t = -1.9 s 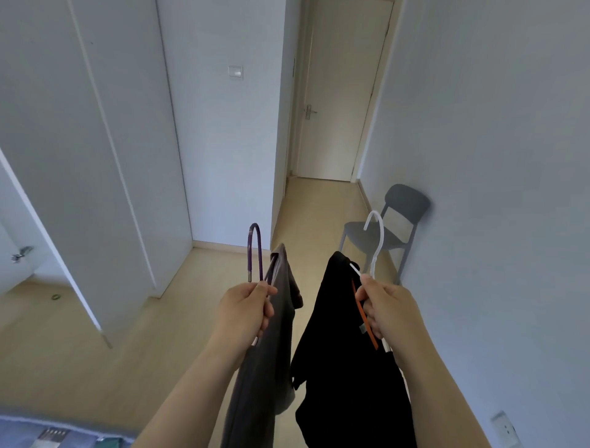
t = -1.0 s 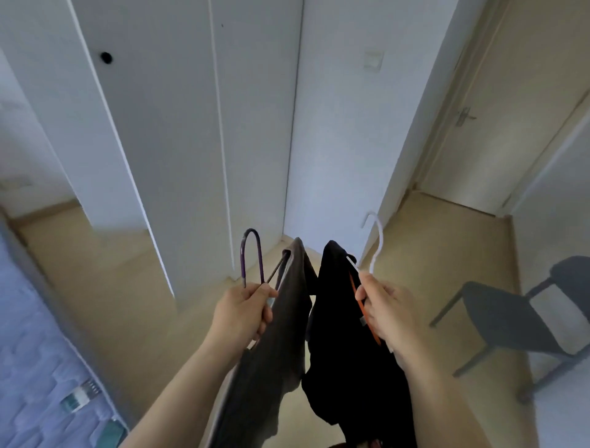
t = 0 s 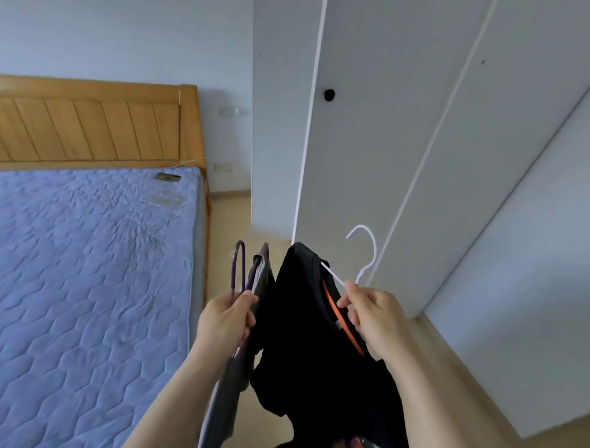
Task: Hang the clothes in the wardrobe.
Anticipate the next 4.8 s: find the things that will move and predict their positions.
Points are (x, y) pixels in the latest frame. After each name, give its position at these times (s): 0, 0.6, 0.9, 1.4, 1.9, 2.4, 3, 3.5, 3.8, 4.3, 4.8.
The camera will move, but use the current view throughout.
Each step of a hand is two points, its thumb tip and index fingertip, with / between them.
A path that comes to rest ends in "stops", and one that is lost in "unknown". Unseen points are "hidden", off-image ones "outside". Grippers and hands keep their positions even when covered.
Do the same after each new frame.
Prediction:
black printed shirt on white hanger: (318, 360) (259, 254) (223, 214) (217, 176) (236, 146) (260, 133) (307, 133) (328, 131) (338, 130) (353, 118) (356, 110)
gray shirt on dark purple hanger: (235, 369) (203, 287) (176, 242) (180, 198) (206, 161) (234, 143) (291, 133) (312, 125) (322, 122) (333, 118) (331, 117)
left hand: (247, 295)/(258, 302) (186, 229)/(201, 238) (165, 192)/(179, 201) (177, 160)/(188, 169) (205, 132)/(213, 142) (248, 121)/(252, 128) (296, 117)/(298, 125) (321, 110)/(321, 118) (332, 108)/(331, 116) (343, 101)/(344, 109) (340, 98)/(342, 106)
right hand: (349, 281)/(342, 309) (262, 207)/(260, 227) (242, 179)/(238, 195) (242, 152)/(236, 164) (257, 130)/(251, 140) (290, 121)/(284, 128) (330, 120)/(323, 128) (354, 113)/(346, 121) (365, 111)/(357, 118) (380, 97)/(372, 105) (385, 81)/(377, 89)

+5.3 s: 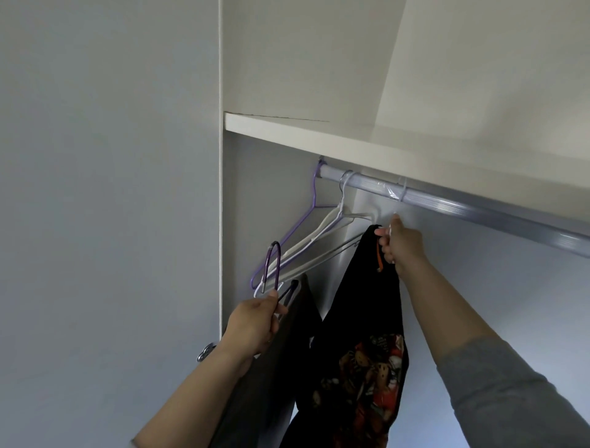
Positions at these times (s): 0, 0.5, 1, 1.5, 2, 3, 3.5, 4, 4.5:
black printed shirt on white hanger: (358, 342) (353, 346) (342, 391) (342, 391) (342, 391) outside (351, 399) (322, 363) (312, 364)
gray shirt on dark purple hanger: (272, 374) (269, 374) (240, 415) outside outside outside outside outside (391, 388)
left hand: (271, 288)/(285, 313) (266, 289)/(280, 314) (251, 317)/(260, 354) (250, 387)/(235, 441) outside (433, 439)/(425, 402) (379, 336)/(384, 325) (324, 314)/(334, 306) (311, 304)/(321, 293)
right hand: (394, 215)/(376, 234) (370, 236)/(375, 243) (287, 329)/(283, 302) (266, 422)/(254, 440) outside outside outside (476, 361)/(456, 349) (426, 273)/(411, 281)

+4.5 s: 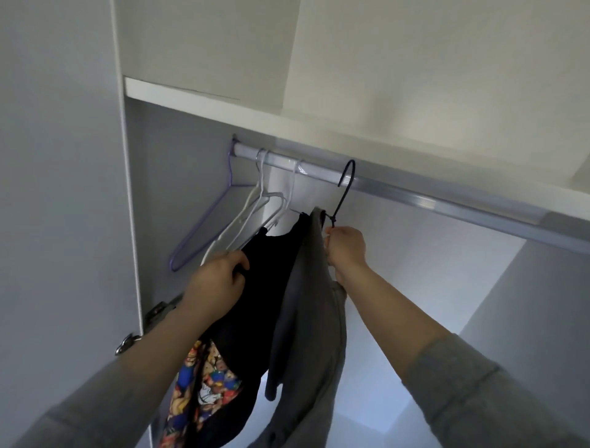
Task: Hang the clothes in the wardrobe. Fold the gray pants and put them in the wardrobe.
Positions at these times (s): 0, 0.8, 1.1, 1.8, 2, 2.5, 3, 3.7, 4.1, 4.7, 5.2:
black printed shirt on white hanger: (242, 333) (242, 334) (240, 335) (274, 326) (291, 320) (291, 320) hidden hidden hidden hidden hidden
gray shirt on dark purple hanger: (312, 337) (304, 329) (299, 337) (320, 353) (320, 353) (320, 353) hidden hidden hidden hidden hidden
left hand: (236, 275)/(246, 264) (240, 275)/(250, 266) (240, 275)/(249, 266) (256, 296)/(269, 280) (275, 314)/(282, 301) (490, 435)/(502, 420) unknown
right hand: (331, 235)/(321, 244) (323, 204)/(324, 216) (319, 236)/(317, 239) (332, 284)/(337, 275) (349, 323)/(354, 313) outside unknown

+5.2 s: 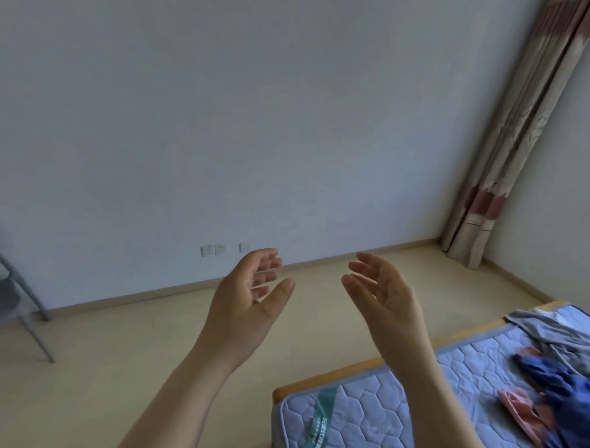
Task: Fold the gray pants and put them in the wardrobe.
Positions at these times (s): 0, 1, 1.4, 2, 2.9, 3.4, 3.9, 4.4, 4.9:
left hand: (289, 279)/(282, 252) (289, 166)/(290, 156) (340, 167)/(343, 159) (389, 176)/(397, 171) (474, 196)/(481, 190) (518, 210)/(525, 207) (556, 220)/(564, 217) outside outside
right hand: (344, 278)/(355, 255) (306, 167)/(316, 160) (355, 171)/(365, 166) (402, 183)/(413, 182) (491, 208)/(499, 208) (534, 224)/(541, 224) (568, 238)/(575, 239) outside outside

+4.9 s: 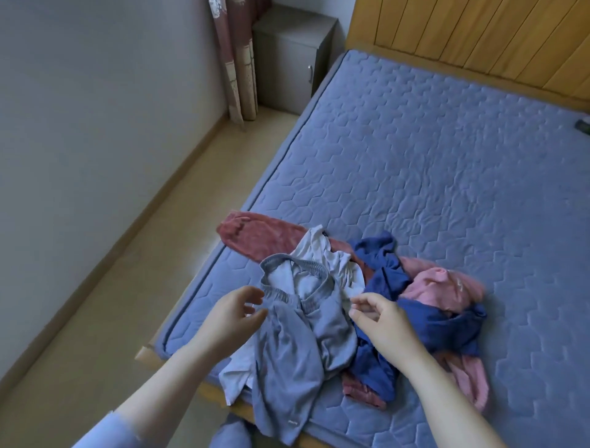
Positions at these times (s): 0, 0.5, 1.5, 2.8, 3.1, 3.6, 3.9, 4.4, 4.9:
gray short pants: (297, 337) (297, 337) (297, 333) (343, 157) (378, 93) (398, 80) (397, 77) (434, 58) (433, 118)
left hand: (264, 307)/(263, 292) (273, 292)/(269, 285) (278, 303)/(270, 303) (265, 94)/(245, 93) outside outside outside outside outside
right hand: (349, 312)/(348, 303) (326, 305)/(324, 299) (322, 287)/(315, 279) (436, 148)/(455, 146) (543, 41)/(578, 39) outside outside outside outside

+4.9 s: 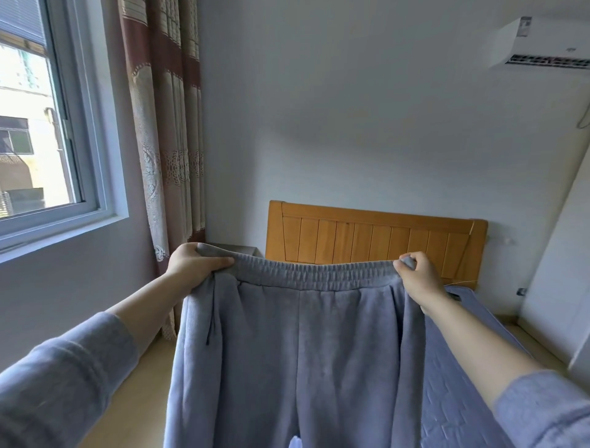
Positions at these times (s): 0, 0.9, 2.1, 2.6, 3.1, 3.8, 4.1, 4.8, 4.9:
gray short pants: (300, 356) (304, 359) (293, 371) (294, 368) (265, 379) (267, 378) (299, 376) (248, 391) (243, 394)
left hand: (235, 259)/(223, 257) (288, 270)/(289, 269) (290, 293)/(299, 280) (261, 288)/(272, 277) (262, 297)/(272, 284) (220, 294)/(227, 279) (240, 319)/(245, 270) (262, 327)/(259, 310) (261, 336)/(257, 313)
right hand: (395, 259)/(399, 258) (337, 278)/(326, 274) (318, 317)/(321, 318) (335, 310)/(343, 309) (323, 326)/(329, 293) (302, 308)/(310, 296) (293, 293)/(298, 278) (295, 329)/(292, 324) (290, 321)/(291, 324)

